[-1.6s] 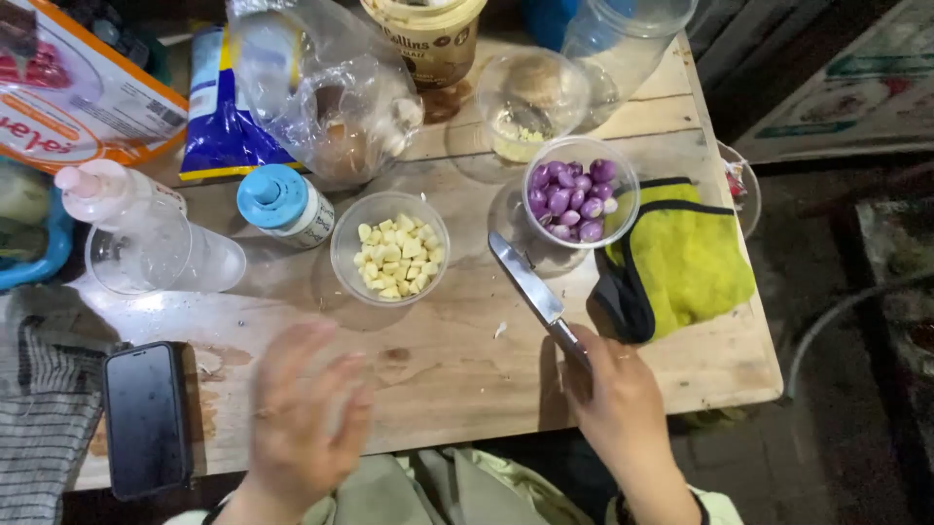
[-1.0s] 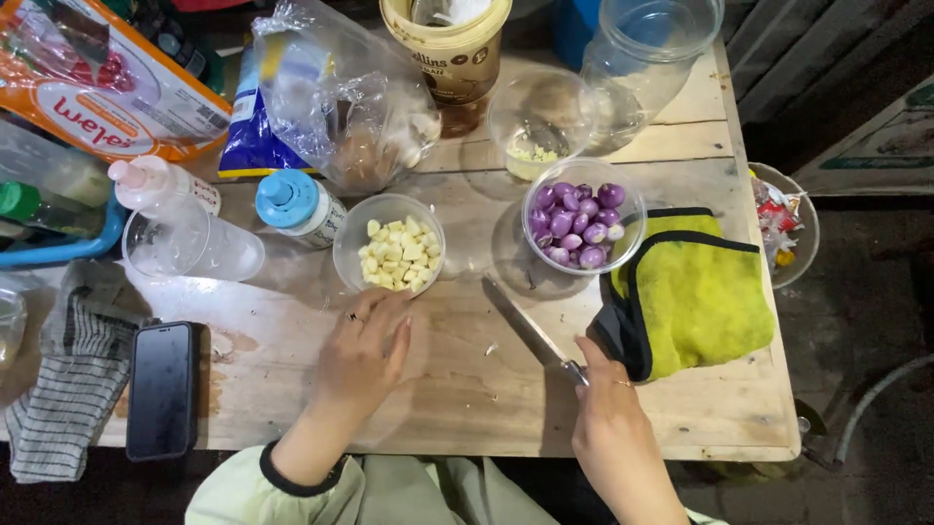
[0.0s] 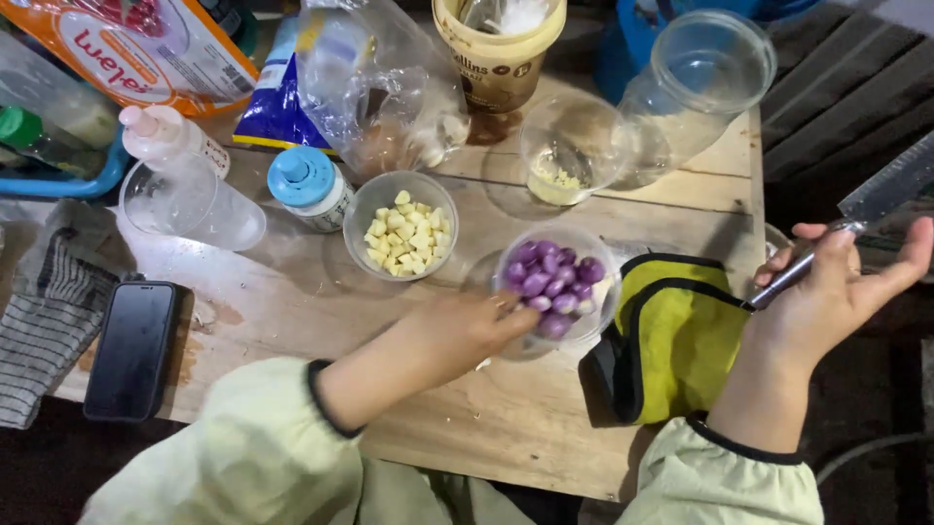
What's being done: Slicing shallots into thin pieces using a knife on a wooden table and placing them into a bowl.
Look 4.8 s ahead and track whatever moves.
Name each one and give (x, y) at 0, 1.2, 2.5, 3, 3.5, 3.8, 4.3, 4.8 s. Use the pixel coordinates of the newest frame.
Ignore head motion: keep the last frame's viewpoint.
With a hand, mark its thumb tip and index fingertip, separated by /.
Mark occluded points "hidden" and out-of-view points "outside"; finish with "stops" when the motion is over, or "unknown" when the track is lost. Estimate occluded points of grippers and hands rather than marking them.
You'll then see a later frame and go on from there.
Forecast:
steel kitchen knife: (854, 223) (645, 230) (508, 296) (509, 299) (512, 288) (462, 329) (466, 324) (470, 330)
clear plastic bowl of shallots: (555, 284) (458, 339) stops
peeled purple shallot: hidden (432, 336) (450, 331) (448, 330) (442, 315) (458, 317) (471, 318) (472, 320)
left hand: (481, 327)/(531, 315) (430, 366)/(439, 311) (447, 360)/(469, 336) (452, 353)/(457, 314) (443, 326)/(447, 295) (458, 328)/(455, 305) (462, 331)/(456, 320) (471, 340)/(470, 309)
right hand: (841, 231)/(920, 225) (638, 257)/(706, 206) (473, 363)/(541, 257) (479, 357)/(540, 252) (520, 330)/(538, 261) (480, 366)/(478, 300) (486, 368)/(488, 307) (492, 376)/(488, 308)

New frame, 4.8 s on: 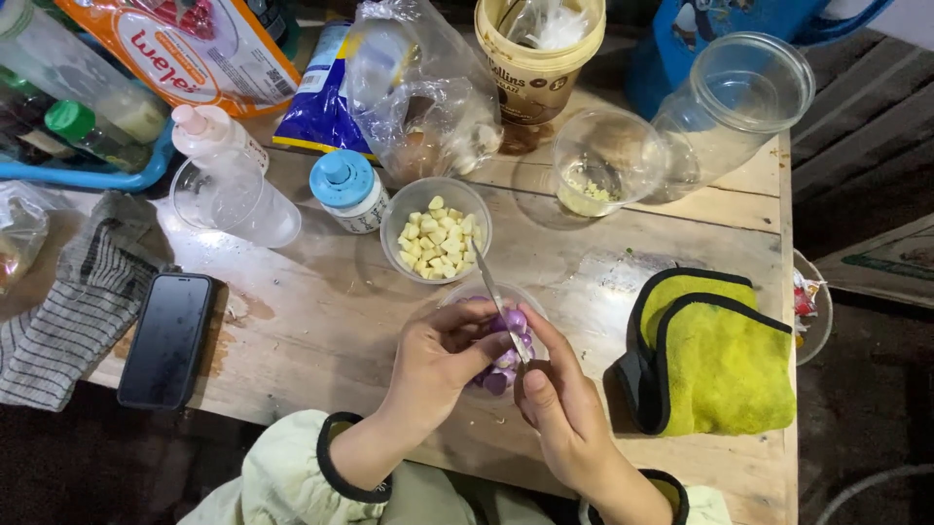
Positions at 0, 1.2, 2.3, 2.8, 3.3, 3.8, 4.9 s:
steel kitchen knife: (511, 330) (506, 335) (494, 339) (515, 337) (479, 342) (509, 331) (475, 359)
peeled purple shallot: (511, 321) (510, 335) (478, 347) (488, 367) (468, 349) hidden hidden
peeled purple shallot: hidden hidden hidden hidden hidden (439, 313) (478, 349)
left hand: (510, 340)/(509, 310) (500, 338)/(498, 341) (455, 359)/(458, 356) (464, 390)/(466, 384) (460, 376)/(455, 356) (433, 325)/(428, 304) (465, 359)/(465, 336)
right hand: (534, 376)/(527, 310) (526, 378)/(520, 322) (500, 372)/(496, 341) (516, 382)/(514, 357) (491, 371)/(489, 336) (520, 355)/(508, 327) (474, 400)/(488, 349)

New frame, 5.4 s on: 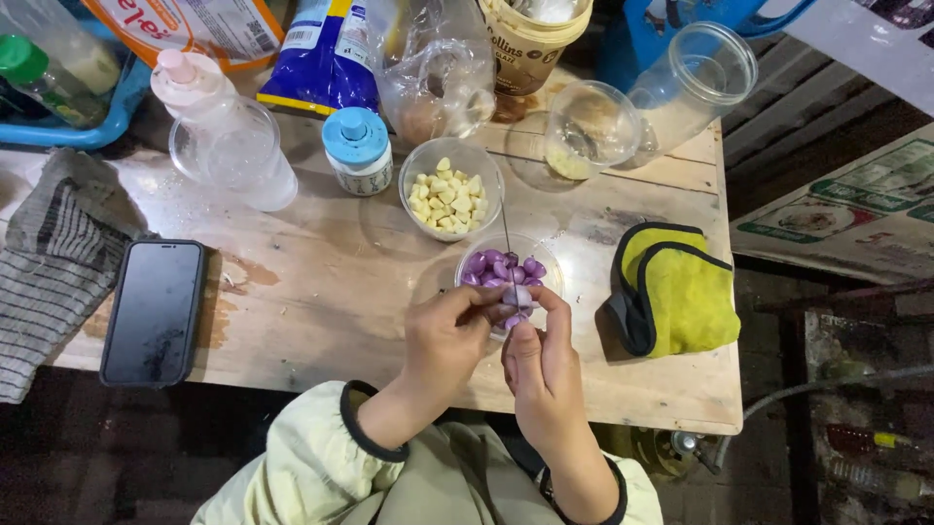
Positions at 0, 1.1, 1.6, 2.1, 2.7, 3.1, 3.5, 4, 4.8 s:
steel kitchen knife: (515, 292) (526, 281) (523, 282) (520, 278) (558, 282) (564, 286) (573, 291) (583, 289) (521, 298)
peeled purple shallot: hidden hidden hidden hidden hidden hidden hidden (502, 257) (516, 277)
left hand: (487, 308)/(499, 296) (508, 287)/(509, 268) (518, 299)/(509, 275) (510, 298)/(505, 278) (487, 278)/(485, 256) (515, 281)/(516, 262) (505, 279)/(509, 276) (512, 264)/(518, 260) (513, 282)/(510, 267)
right hand: (526, 326)/(524, 295) (541, 309)/(522, 291) (538, 302)/(516, 288) (539, 295)/(515, 284) (564, 284)/(567, 269) (575, 291)/(563, 276) (586, 303)/(571, 283) (590, 309)/(582, 283) (531, 328)/(527, 277)

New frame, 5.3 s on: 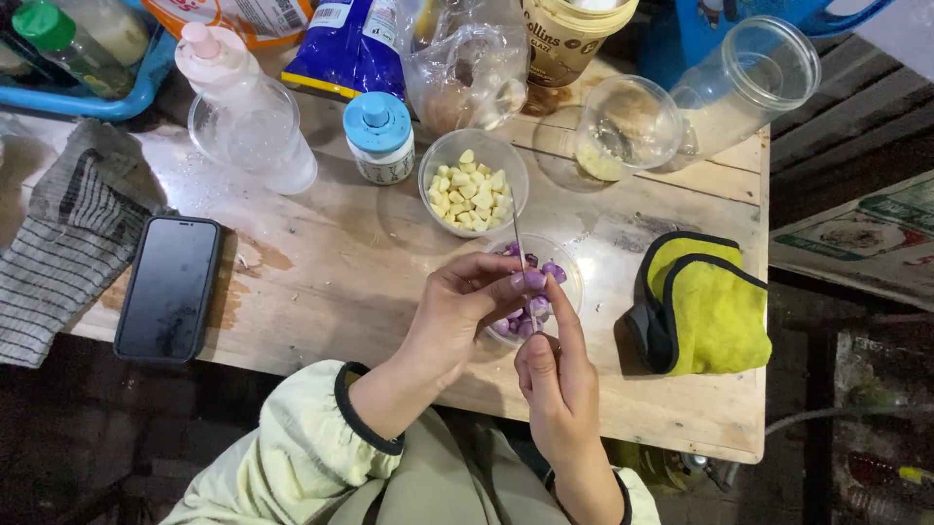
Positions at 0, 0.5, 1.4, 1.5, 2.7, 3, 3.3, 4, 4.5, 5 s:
steel kitchen knife: (528, 299) (535, 305) (536, 300) (534, 297) (524, 285) (521, 284) (525, 274) (548, 268) (601, 303) (619, 305)
peeled purple shallot: (528, 281) (534, 293) (536, 306) (534, 305) (521, 282) (523, 278) (527, 279) hidden hidden hidden
left hand: (524, 283)/(520, 265) (534, 296)/(531, 270) (523, 311)/(528, 299) (516, 311)/(525, 298) (515, 286)/(514, 279) (512, 283)/(513, 277) (510, 284)/(516, 277) (520, 289)/(516, 274) (487, 282)/(530, 268) (489, 294)/(493, 304)
right hand: (539, 339)/(552, 282) (543, 345)/(553, 287) (542, 332)/(536, 297) (540, 330)/(536, 299) (533, 317)/(522, 279) (530, 312)/(527, 273) (535, 305)/(525, 278) (558, 296)/(551, 261) (610, 313)/(605, 270) (630, 324)/(625, 281)

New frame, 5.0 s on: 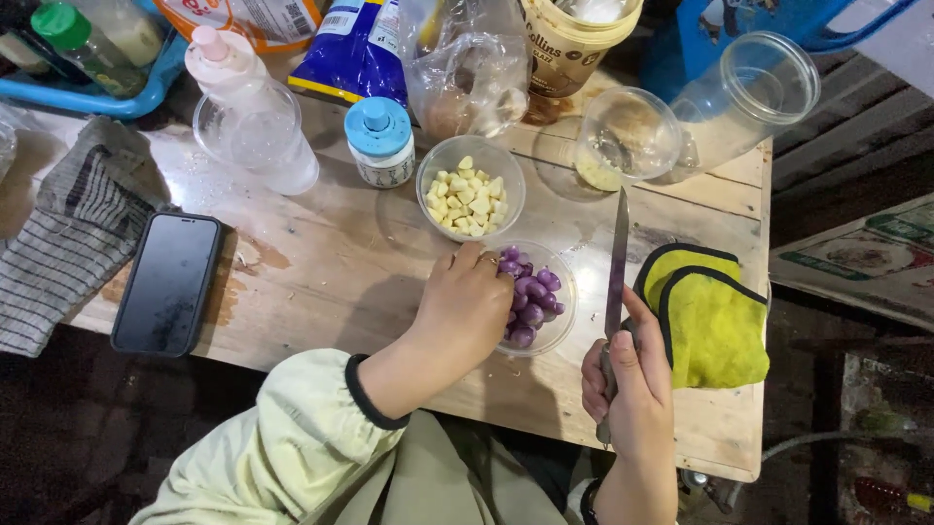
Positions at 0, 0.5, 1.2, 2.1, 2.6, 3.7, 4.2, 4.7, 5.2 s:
steel kitchen knife: (613, 314) (548, 316) (537, 313) (543, 296) (555, 302) (537, 297) (549, 304) (520, 304) (512, 300)
peeled purple shallot: hidden (532, 291) (534, 310) (532, 309) hidden hidden hidden hidden hidden
peeled purple shallot: hidden hidden hidden hidden (501, 266) (525, 303) hidden hidden hidden
peeled purple shallot: hidden hidden hidden hidden hidden hidden (507, 277) (523, 294) (520, 293)
left hand: (485, 300)/(489, 309) (532, 308)/(536, 264) (524, 316)/(523, 307) (525, 323)/(527, 304) (500, 288)/(492, 254) (527, 308)/(521, 297) (509, 291)/(506, 259) (521, 304)/(520, 282) (513, 308)/(510, 298)
right hand: (622, 332)/(620, 290) (556, 350)/(559, 296) (547, 350)/(546, 303) (551, 317)/(532, 304) (562, 322)/(554, 282) (547, 322)/(529, 299) (560, 323)/(574, 273) (531, 340)/(538, 283) (522, 337)/(527, 291)

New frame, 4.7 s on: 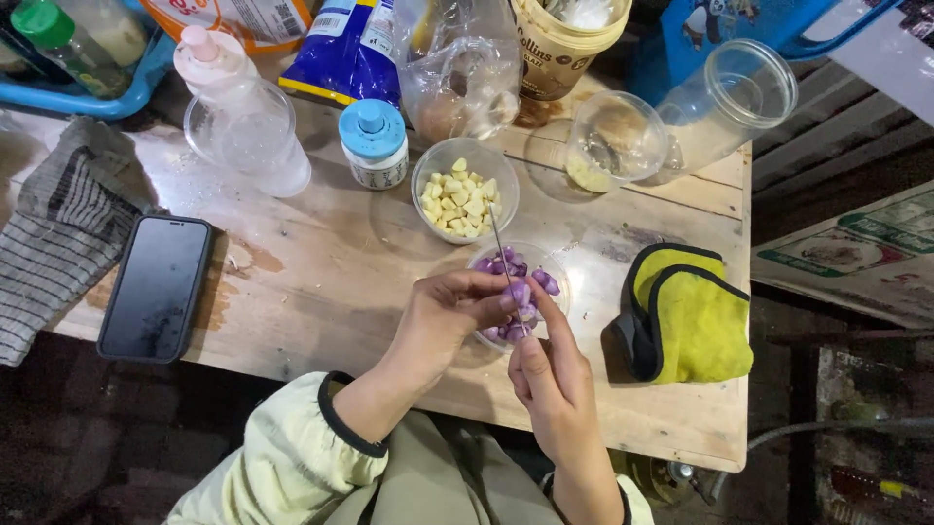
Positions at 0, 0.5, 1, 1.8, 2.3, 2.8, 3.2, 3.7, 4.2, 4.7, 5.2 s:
steel kitchen knife: (515, 303) (507, 300) (505, 290) (510, 282) (522, 288) (533, 287) (513, 313) (508, 311) (516, 296) (522, 283) (535, 296)
peeled purple shallot: hidden hidden hidden hidden (497, 269) (501, 279) (513, 294) (515, 303) (523, 311) (522, 301) (504, 270)
left hand: (516, 303)/(514, 282) (508, 307)/(504, 298) (495, 302)/(499, 290) (501, 277)/(505, 265) (500, 281)/(497, 256) (502, 288)/(506, 264) (508, 299)/(511, 270) (506, 309)/(519, 298) (508, 318)/(517, 304) (517, 319)/(520, 304) (498, 277)/(501, 258)
right hand: (527, 338)/(532, 282) (518, 335)/(521, 290) (512, 318)/(513, 286) (522, 314)/(528, 274) (525, 311)/(547, 290) (539, 319)/(542, 286) (525, 333)/(519, 290) (522, 349)/(526, 296) (521, 334)/(528, 300) (531, 317)/(532, 299) (540, 307)/(537, 278)

